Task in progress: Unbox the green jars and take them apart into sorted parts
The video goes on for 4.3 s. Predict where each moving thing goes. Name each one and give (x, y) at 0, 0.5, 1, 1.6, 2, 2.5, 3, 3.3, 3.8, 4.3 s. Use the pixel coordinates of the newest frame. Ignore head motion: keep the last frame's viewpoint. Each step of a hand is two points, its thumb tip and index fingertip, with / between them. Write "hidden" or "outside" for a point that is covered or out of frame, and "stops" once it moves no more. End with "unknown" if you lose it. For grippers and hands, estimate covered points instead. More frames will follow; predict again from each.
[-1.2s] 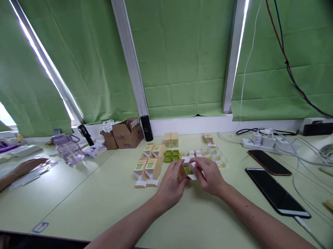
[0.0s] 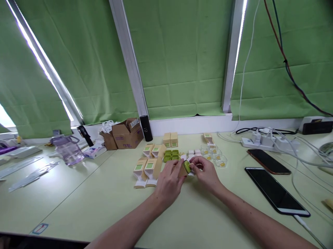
small tan cardboard box: (182, 169) (179, 161) (174, 157) (178, 163) (183, 162) (186, 157) stops
green jar lid: (187, 167) (197, 160) (192, 169) stops
clear jar base: hidden (193, 163) (192, 175) stops
left hand: (183, 175)/(184, 159) (176, 168)/(176, 153) (172, 159)/(166, 148) (173, 159)/(175, 154) (174, 159)/(175, 153) (183, 170)/(180, 155) (182, 168)/(179, 155) (183, 168)/(179, 155) (183, 174)/(179, 156) (182, 168)/(179, 158)
right hand: (190, 164)/(192, 167) (199, 154)/(201, 158) (194, 165)/(194, 168) (189, 164)/(187, 162) (188, 165)/(186, 164) (192, 158)/(189, 158) (188, 163)/(188, 157) (188, 163)/(188, 157) (189, 162)/(188, 158) (190, 160)/(189, 158)

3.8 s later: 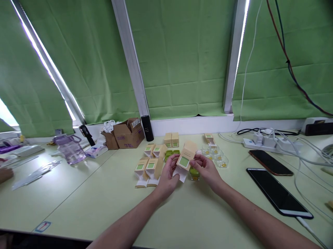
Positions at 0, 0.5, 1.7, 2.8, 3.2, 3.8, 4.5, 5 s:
small tan cardboard box: (186, 157) (187, 156) (188, 159) (189, 162) (184, 149) (184, 155) (190, 135) (195, 140)
left hand: (184, 174)/(180, 156) (184, 168)/(181, 158) (181, 167)/(179, 157) (182, 163)/(179, 168) (175, 159)/(173, 159) (173, 159)/(176, 158) (189, 133)/(186, 135) (194, 139)/(191, 137)
right hand: (191, 162)/(190, 158) (192, 160)/(191, 158) (194, 160)/(189, 159) (192, 161)/(190, 161) (203, 153)/(198, 157) stops

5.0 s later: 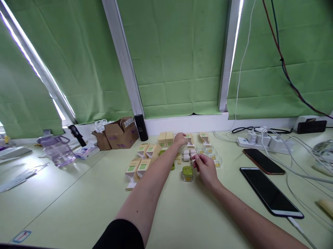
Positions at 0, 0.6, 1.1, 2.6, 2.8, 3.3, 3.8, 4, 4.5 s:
small tan cardboard box: (188, 140) (195, 138) (197, 138) (194, 139) stops
green jar lid: (187, 170) (187, 170) (187, 170) (181, 161) (184, 160) (182, 160) (181, 161) stops
clear jar base: (187, 177) (187, 177) (187, 177) (185, 164) (188, 163) (187, 163) stops
left hand: (188, 138)/(185, 136) (198, 139)/(195, 137) (196, 138)/(195, 135) (177, 160)/(178, 157) (174, 160)/(180, 158) (176, 162)/(180, 158) (178, 161)/(179, 159) (177, 161)/(177, 159) (176, 162)/(176, 163)
right hand: (195, 154)/(192, 160) (194, 154)/(191, 160) (194, 154)/(191, 160) (187, 163)/(184, 162) (191, 159)/(185, 163) (190, 159)/(186, 163) (184, 167)/(188, 157) (184, 167)/(189, 155) (184, 170)/(186, 157)

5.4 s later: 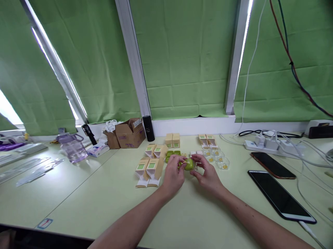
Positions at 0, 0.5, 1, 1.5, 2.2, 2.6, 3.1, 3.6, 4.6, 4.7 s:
green jar lid: (189, 164) (180, 155) (179, 156) (180, 157) (181, 158) (181, 159) (186, 163) (192, 160) stops
clear jar base: (194, 165) (193, 164) (210, 152) (212, 161) (211, 162) hidden hidden hidden hidden hidden
white inner jar cup: hidden (183, 156) (183, 157) (184, 158) (185, 159) (186, 160) (190, 165) (197, 161) (194, 162) (194, 162)
small gold ring pull: (184, 163) (174, 154) (173, 155) (175, 156) (176, 156) hidden hidden hidden hidden hidden
left hand: (184, 163)/(186, 165) (176, 153)/(175, 156) (176, 152)/(174, 156) (178, 153)/(175, 158) (179, 154)/(175, 158) (182, 157)/(178, 161) (186, 159)/(182, 165) (180, 154)/(179, 163) (190, 161)/(188, 156) (191, 162)/(189, 157)
right hand: (192, 171)/(192, 157) (195, 170)/(193, 161) (211, 156)/(208, 155) (221, 164)/(217, 165) (219, 163)/(216, 162) (200, 163)/(195, 159) (197, 166)/(190, 163) (196, 161)/(195, 158) (193, 165)/(195, 159) (192, 166)/(194, 159)

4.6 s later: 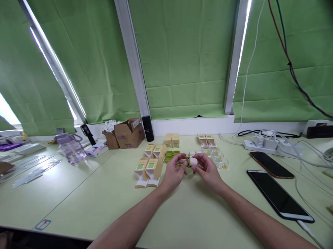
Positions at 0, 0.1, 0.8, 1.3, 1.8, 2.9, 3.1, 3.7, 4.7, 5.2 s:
green jar lid: (190, 161) (190, 161) (189, 163) (187, 164) (187, 163) (188, 163) (184, 159) (180, 155) stops
white inner jar cup: (194, 162) (193, 162) (192, 164) (190, 165) (190, 164) (196, 158) (202, 155) (201, 156) (194, 162) (194, 162)
left hand: (189, 162)/(187, 156) (190, 162)/(188, 157) (191, 165)/(190, 159) (189, 166)/(190, 160) (187, 164)/(190, 161) (191, 165)/(187, 158) (188, 162)/(182, 154) (182, 157)/(177, 150) stops
right hand: (192, 165)/(195, 159) (192, 166)/(194, 159) (194, 167)/(189, 158) (194, 167)/(188, 160) (195, 167)/(188, 160) (197, 158)/(196, 155) (204, 153)/(201, 153) (201, 157)/(199, 152) (197, 164)/(193, 161) (197, 164)/(193, 162)

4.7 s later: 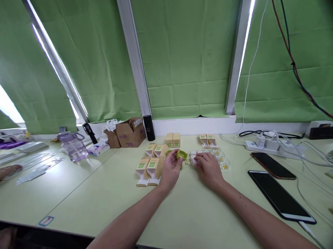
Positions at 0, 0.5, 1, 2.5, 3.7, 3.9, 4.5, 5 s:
green jar lid: (182, 155) (182, 155) (182, 156) (193, 161) stops
left hand: (184, 157)/(179, 150) (184, 157)/(179, 150) (185, 159)/(179, 151) (192, 165)/(185, 161) (190, 164)/(190, 160) stops
right hand: (198, 163)/(194, 160) (198, 164)/(194, 162) (200, 164)/(196, 160) (194, 168)/(195, 157) stops

